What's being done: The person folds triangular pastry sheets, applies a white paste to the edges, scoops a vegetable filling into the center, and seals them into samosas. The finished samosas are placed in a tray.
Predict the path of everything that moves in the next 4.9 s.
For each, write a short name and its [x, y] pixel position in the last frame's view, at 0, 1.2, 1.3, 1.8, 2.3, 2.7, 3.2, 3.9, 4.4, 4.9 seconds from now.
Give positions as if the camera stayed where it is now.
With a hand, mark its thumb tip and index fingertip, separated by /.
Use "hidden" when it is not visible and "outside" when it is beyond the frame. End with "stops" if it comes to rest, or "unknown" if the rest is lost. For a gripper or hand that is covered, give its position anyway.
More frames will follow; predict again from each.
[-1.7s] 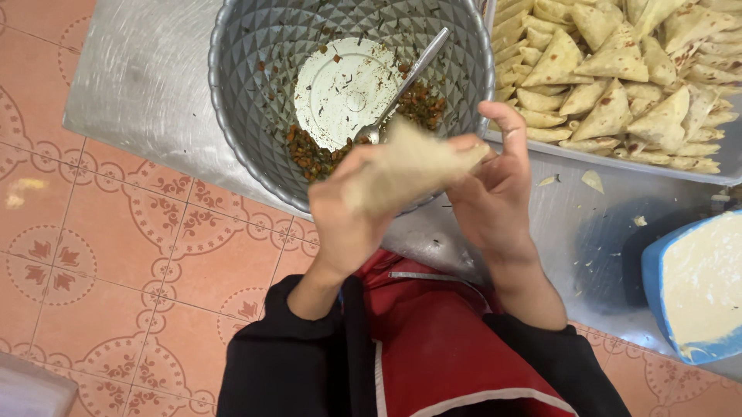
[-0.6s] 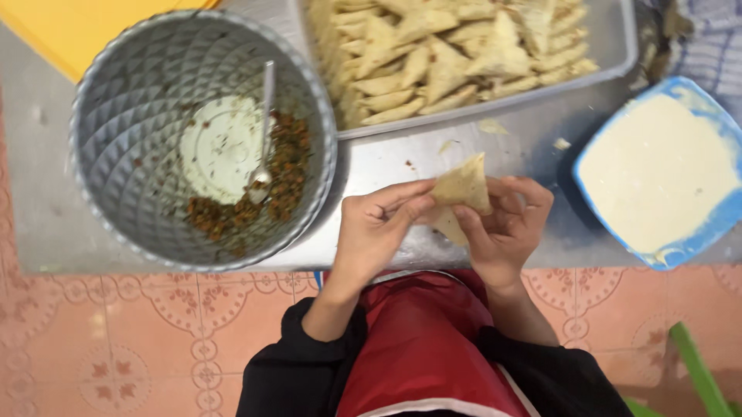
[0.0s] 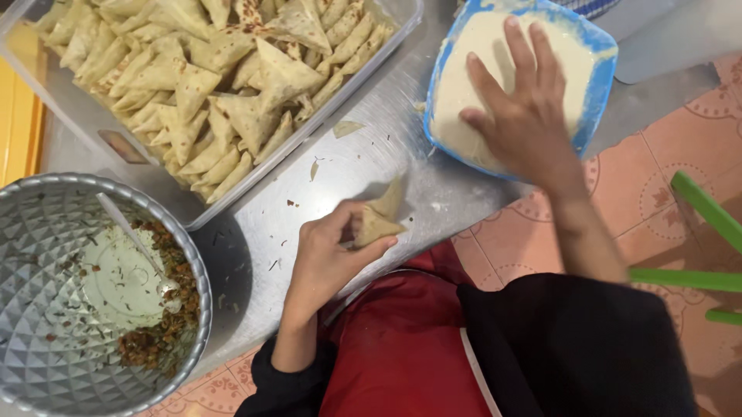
folded triangular samosa: [378, 218] [359, 258] [348, 258] [314, 257] [308, 244] [337, 242] [340, 256] [300, 284] [306, 290] [273, 271]
left hand: [392, 240]/[375, 204] [365, 298]/[354, 219] [356, 302]/[344, 220] [328, 297]/[308, 208] [319, 273]/[266, 206] [332, 271]/[331, 238] [343, 304]/[328, 241] [323, 295]/[268, 263] [319, 307]/[324, 302] [315, 274]/[242, 239]
right hand: [459, 127]/[470, 80] [360, 190]/[327, 225] [395, 181]/[354, 232] [400, 277]/[349, 232] [351, 249]/[367, 176] [351, 234]/[369, 170] [359, 245]/[384, 176] [350, 280]/[354, 213] [351, 271]/[306, 209] [336, 272]/[337, 238]

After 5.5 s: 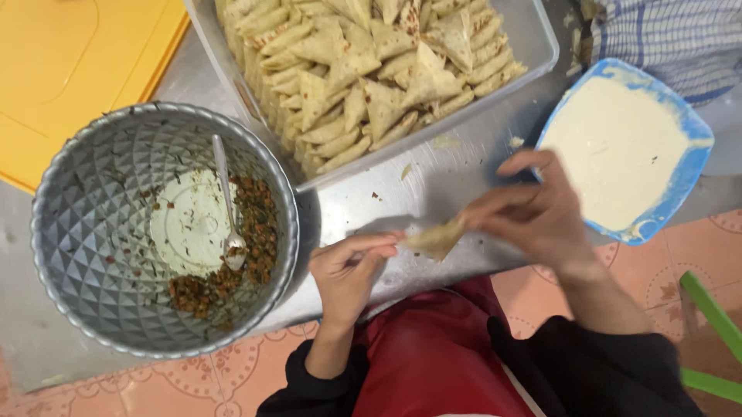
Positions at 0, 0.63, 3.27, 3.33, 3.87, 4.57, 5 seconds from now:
stack of pastry strips: hidden hidden outside outside outside [398, 237] [391, 244]
single thin pastry sheet: hidden [260, 155] [698, 164] outside hidden hidden hidden
blue checkered cloth: [667, 41] [667, 41] hidden hidden [642, 18] stops
left hand: [385, 243]/[387, 237] [359, 236]/[363, 221] outside outside outside [343, 272]/[354, 256] [355, 288]/[330, 246]
right hand: [483, 205]/[512, 159] outside unknown

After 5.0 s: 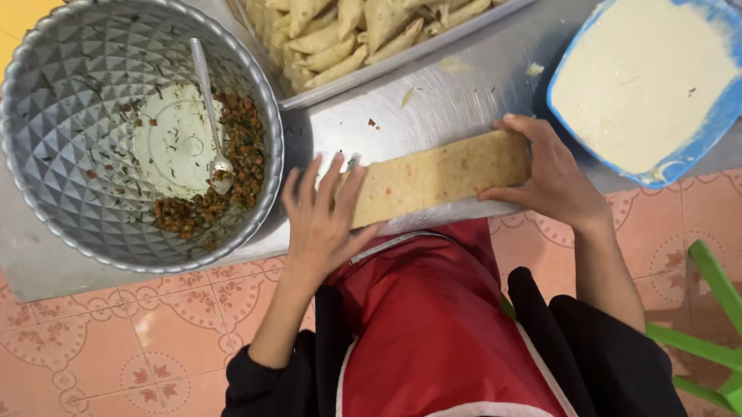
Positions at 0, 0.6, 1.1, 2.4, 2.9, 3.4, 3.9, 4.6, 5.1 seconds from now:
thin pastry wrapper strip: hidden hidden hidden [231, 229] [411, 174] [418, 168] [419, 178] [428, 214] [384, 272]
left hand: [381, 226]/[359, 178] [362, 204]/[336, 164] [342, 188]/[328, 168] [134, 242]/[81, 228] [452, 288]/[470, 242] [407, 196]/[396, 127] [391, 196]/[392, 191] [377, 249]/[385, 217] [354, 294]/[354, 271]
right hand: [484, 197]/[510, 119] [528, 153]/[544, 131] [520, 146]/[536, 115] [530, 138]/[545, 114] [390, 153]/[416, 76] [425, 207]/[477, 145] [418, 178]/[467, 95] [429, 234]/[459, 160] [422, 255]/[394, 234]

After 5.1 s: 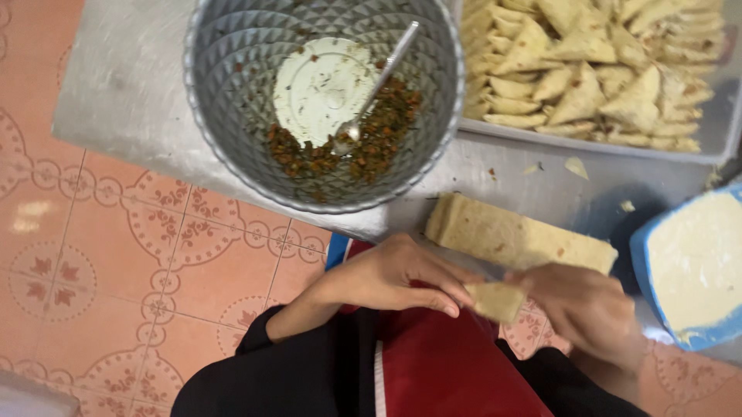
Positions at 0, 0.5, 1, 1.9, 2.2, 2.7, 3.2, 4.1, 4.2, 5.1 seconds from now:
metal spoon: [376, 89] [379, 96] [414, 44] [414, 155] [414, 162] [408, 115] [418, 115] [424, 127] [430, 114] [432, 101]
thin pastry wrapper strip: [496, 301] [319, 207] [244, 126] [255, 131] [264, 132] [343, 138] [342, 104] [334, 98] [337, 103] [286, 113]
left hand: [451, 304]/[474, 287] [345, 255]/[338, 227] [300, 144]/[253, 114] [300, 139]/[256, 112] [304, 144]/[258, 111] [353, 161]/[331, 120] [379, 143]/[312, 96] [364, 137]/[319, 91] [361, 143]/[315, 100] [309, 135]/[289, 101]
right hand: [534, 305]/[525, 277] [387, 52]/[348, 45] [444, 34]/[413, 30] [436, 128]/[428, 144] [418, 143]/[426, 152] [439, 106]/[450, 105] [454, 151]/[450, 161] [443, 167]/[431, 165] [454, 164]/[447, 162] [457, 86]/[463, 60]

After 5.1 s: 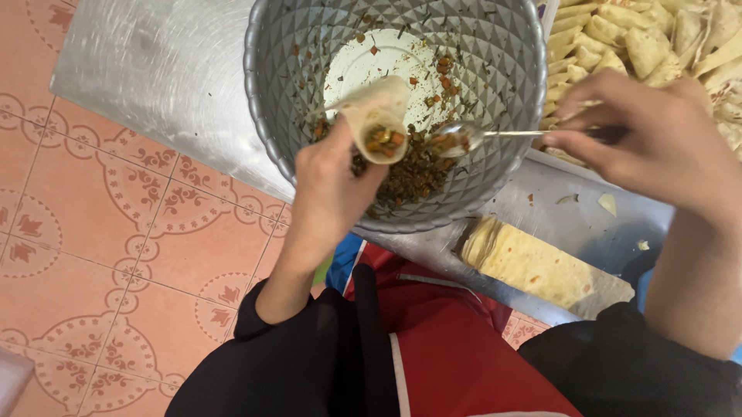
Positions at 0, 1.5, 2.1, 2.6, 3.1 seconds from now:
metal spoon: [501, 133] [424, 79] stops
thin pastry wrapper strip: [377, 122] [565, 213] [636, 257] [638, 272] [637, 265]
left hand: [393, 147]/[386, 111] [571, 243]/[582, 208] [615, 273]/[627, 255] [612, 306]/[638, 295] [655, 299]/[651, 268]
right hand: [557, 134]/[573, 111] [563, 246]/[545, 214] [648, 285]/[646, 257] [651, 296]/[691, 268] [614, 304]/[691, 286]

